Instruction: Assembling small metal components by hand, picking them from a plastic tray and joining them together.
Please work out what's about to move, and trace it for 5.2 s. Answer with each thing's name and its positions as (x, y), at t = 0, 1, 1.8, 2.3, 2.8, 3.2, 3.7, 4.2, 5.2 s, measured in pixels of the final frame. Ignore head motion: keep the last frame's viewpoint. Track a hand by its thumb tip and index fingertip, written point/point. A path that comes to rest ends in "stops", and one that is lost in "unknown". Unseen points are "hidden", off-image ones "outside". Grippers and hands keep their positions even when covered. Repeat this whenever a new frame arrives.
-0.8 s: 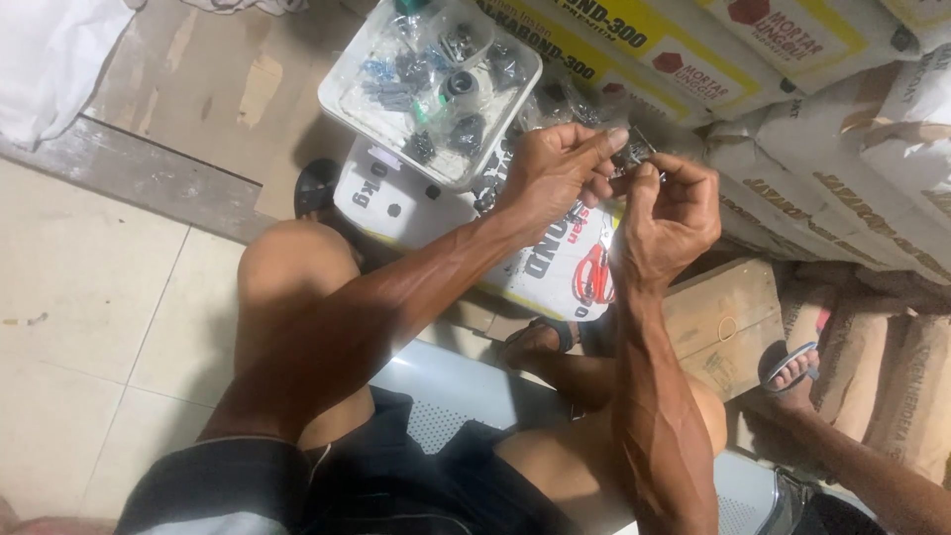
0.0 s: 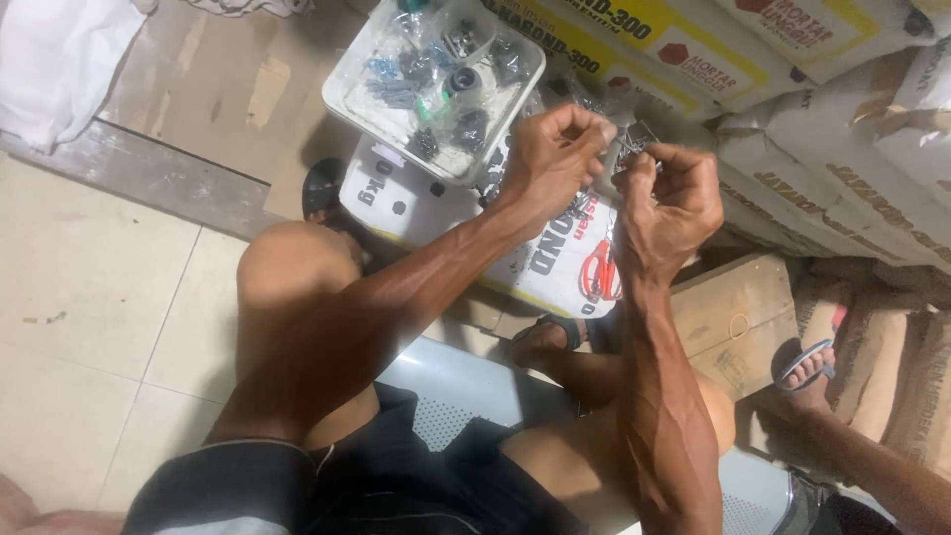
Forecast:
small clear plastic bag: (614, 155) (609, 139) hidden hidden (617, 180) (603, 176) (589, 172) (598, 161) (568, 163)
left hand: (608, 133)/(611, 140) (604, 134)/(610, 148) (573, 163)/(570, 170) (500, 219)/(500, 203) (500, 197)/(501, 202) (561, 174)/(566, 172) (575, 167)/(583, 162) (591, 147)/(596, 152) (561, 156)/(562, 157)
right hand: (649, 157)/(650, 148) (614, 138)/(608, 141) (573, 159)/(576, 166) (591, 165)/(585, 166) (627, 195)/(621, 191) (612, 197)/(605, 198) (599, 186)/(590, 188) (610, 159)/(611, 158) (566, 183)/(569, 184)

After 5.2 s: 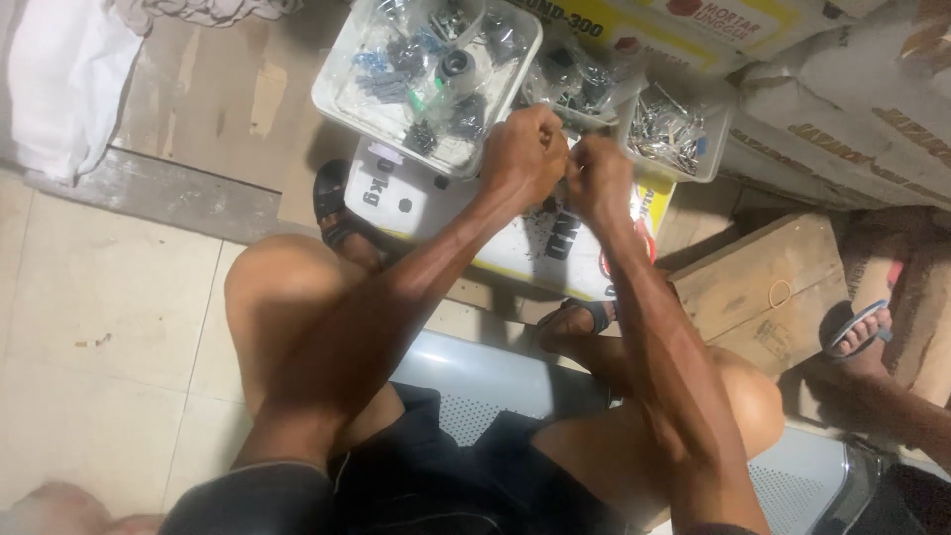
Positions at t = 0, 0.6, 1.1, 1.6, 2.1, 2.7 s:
small clear plastic bag: (571, 141) (601, 126) (623, 109) (618, 154) (629, 169) (595, 162)
small shiny metal part: hidden hidden hidden (639, 168) (638, 203) hidden
left hand: (561, 135)/(563, 135) (591, 125)/(594, 135) (618, 114)/(612, 124) (607, 166)/(619, 166) (604, 163)/(604, 181) (582, 169)/(575, 187)
right hand: (572, 162)/(575, 162) (640, 193)/(620, 181) (607, 200)/(605, 190) (645, 177)/(640, 170) (644, 131)/(642, 128) (607, 136)/(609, 144)

